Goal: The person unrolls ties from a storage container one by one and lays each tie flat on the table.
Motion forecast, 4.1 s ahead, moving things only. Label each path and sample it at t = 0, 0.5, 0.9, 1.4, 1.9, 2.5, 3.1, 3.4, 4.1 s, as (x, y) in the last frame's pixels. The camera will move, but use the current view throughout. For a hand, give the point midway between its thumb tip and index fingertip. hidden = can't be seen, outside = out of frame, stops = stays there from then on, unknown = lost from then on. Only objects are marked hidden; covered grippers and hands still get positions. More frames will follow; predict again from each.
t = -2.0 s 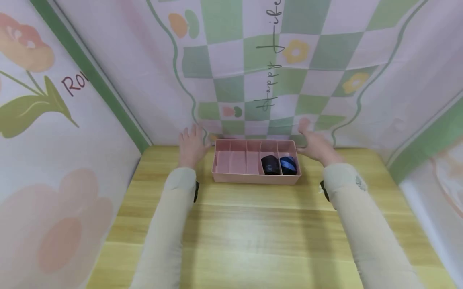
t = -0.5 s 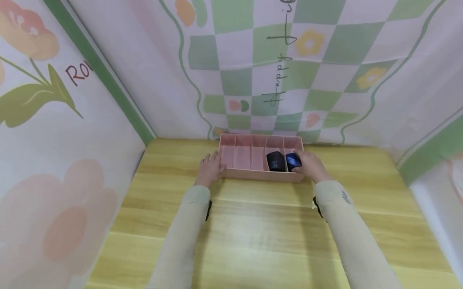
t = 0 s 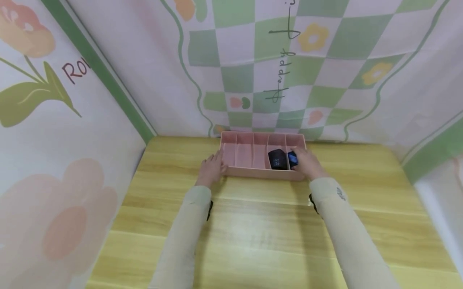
blue striped tie: (293, 160) (292, 159) (293, 158) (294, 157) (296, 155) (296, 153) (272, 169) (266, 176) (260, 185)
right hand: (301, 157) (301, 157) (301, 157) (303, 155) (307, 153) (306, 151) (281, 167) (275, 173) (269, 183)

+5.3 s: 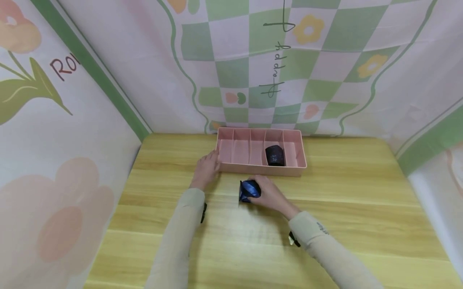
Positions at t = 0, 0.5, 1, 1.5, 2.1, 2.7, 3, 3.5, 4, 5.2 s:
left hand: (229, 155) (226, 158) (224, 160) (228, 166) (242, 178) (251, 188) (250, 189) (249, 190) (250, 188) (242, 188)

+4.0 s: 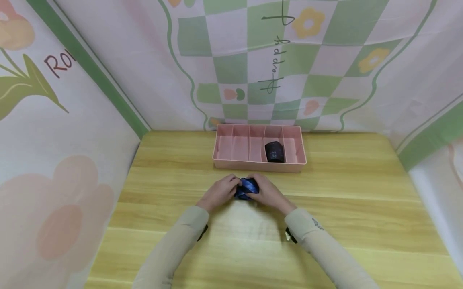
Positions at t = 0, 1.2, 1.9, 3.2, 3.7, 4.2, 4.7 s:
left hand: (249, 186) (241, 186) (249, 192) (249, 197) (249, 195) stops
right hand: (256, 186) (260, 188) (260, 187) (269, 188) stops

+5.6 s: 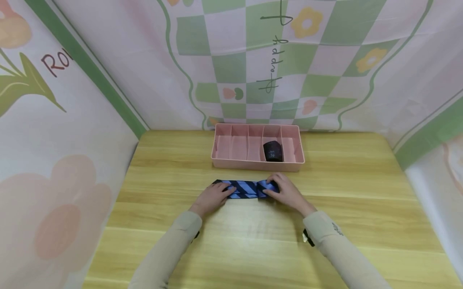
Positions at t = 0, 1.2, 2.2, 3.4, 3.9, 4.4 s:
left hand: (242, 194) (240, 193) (237, 192) (234, 191) stops
right hand: (275, 187) (276, 190) (285, 184) (296, 183) (299, 184) (302, 183)

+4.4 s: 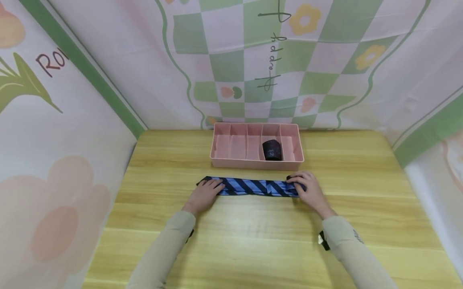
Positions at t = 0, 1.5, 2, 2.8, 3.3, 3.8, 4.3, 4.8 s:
left hand: (231, 189) (227, 187) (227, 187) (225, 186) stops
right hand: (301, 182) (307, 186) (315, 185) (324, 185) (325, 182) (328, 182) stops

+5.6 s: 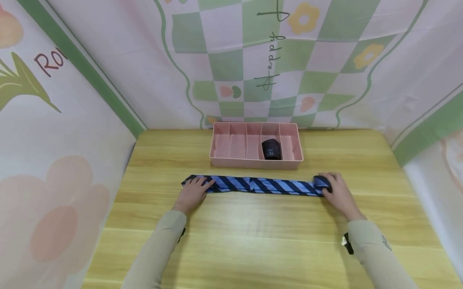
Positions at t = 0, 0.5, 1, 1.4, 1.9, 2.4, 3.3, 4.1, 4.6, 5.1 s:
left hand: (221, 186) (218, 186) (216, 187) (215, 187) (213, 186) (209, 186) (205, 185) stops
right hand: (331, 181) (334, 180) (337, 181) (340, 183) (340, 183) (340, 183) (344, 182) (355, 179) (354, 182) (360, 181)

